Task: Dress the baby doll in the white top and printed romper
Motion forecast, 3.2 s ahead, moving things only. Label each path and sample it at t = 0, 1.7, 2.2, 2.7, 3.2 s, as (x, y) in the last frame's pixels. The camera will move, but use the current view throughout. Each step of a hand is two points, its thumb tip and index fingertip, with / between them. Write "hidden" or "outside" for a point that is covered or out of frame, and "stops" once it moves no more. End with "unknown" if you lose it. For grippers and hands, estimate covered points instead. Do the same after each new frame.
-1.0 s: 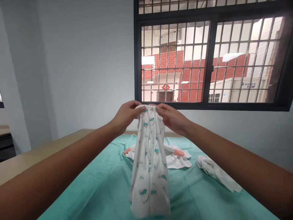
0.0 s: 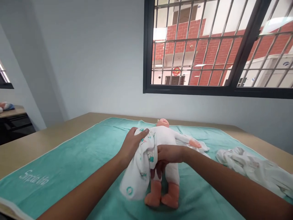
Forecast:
baby doll with white cloth body: (165, 142) (123, 125) (108, 129) (107, 128) (107, 131)
white pants with teal print: (141, 164) (142, 156) stops
plain white baby garment: (195, 149) (195, 149) (195, 149) (195, 149) (174, 140)
left hand: (146, 128)/(144, 133) (119, 117)/(121, 122) (104, 127)/(107, 130) (100, 128)/(98, 130) (148, 137)/(145, 135)
right hand: (152, 162)/(151, 168) (134, 109)/(137, 114) unknown

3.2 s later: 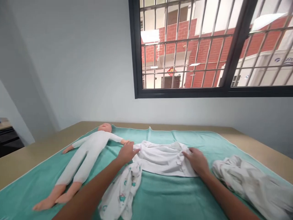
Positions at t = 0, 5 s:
white long-sleeved baby top: (250, 182) outside
left hand: (138, 150)/(136, 147) outside/(263, 196)
right hand: (186, 153)/(189, 152) outside

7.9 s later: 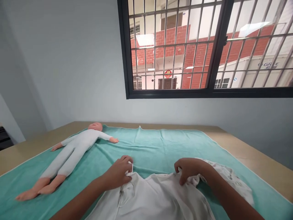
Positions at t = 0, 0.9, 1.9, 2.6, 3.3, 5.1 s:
white long-sleeved baby top: (153, 199) (145, 170) (140, 161) (136, 165) (133, 161) (133, 161)
right hand: (183, 183)/(179, 172) (180, 154)/(179, 157) (168, 148)/(167, 149) (171, 158)/(171, 154) (139, 182)/(140, 165) unknown

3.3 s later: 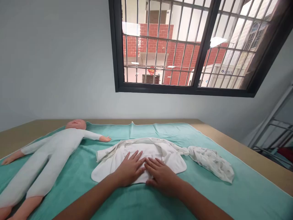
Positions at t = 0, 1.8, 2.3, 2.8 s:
baby doll with white cloth body: (56, 149) (67, 145) (146, 158) (148, 158)
left hand: (144, 167)/(147, 156) (63, 143)/(66, 142) (143, 161)/(136, 152) (127, 154)/(127, 155)

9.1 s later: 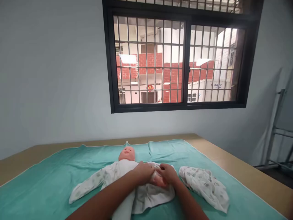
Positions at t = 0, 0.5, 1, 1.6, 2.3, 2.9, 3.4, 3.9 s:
baby doll with white cloth body: (125, 174) (125, 174) (125, 174) (125, 174) (116, 199) (141, 175) stops
white long-sleeved baby top: (149, 189) (150, 178) (133, 182) (118, 183) (119, 185) (140, 165) stops
right hand: (158, 168)/(163, 173) (159, 152)/(157, 158) (124, 176)/(123, 171) (123, 179)/(124, 166) (137, 180)/(137, 185) (150, 167)/(151, 157) (156, 168)/(155, 162) (197, 174)/(198, 177)

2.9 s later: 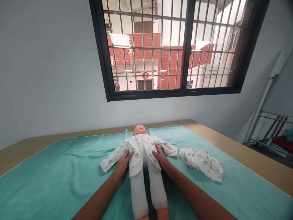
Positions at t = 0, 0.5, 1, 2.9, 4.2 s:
white long-sleeved baby top: (142, 150) (142, 151) (142, 150) hidden (141, 158)
white romper with olive print: (202, 163) (202, 163) (198, 164) (127, 211) (111, 214)
left hand: (133, 151)/(134, 149) (132, 154)/(130, 152) (132, 158)/(133, 158) (129, 157)/(130, 143) (125, 161)/(127, 160)
right hand: (153, 151)/(152, 142) (158, 151)/(157, 146) (196, 154)/(196, 157) (138, 179)/(127, 150) outside/(124, 214)

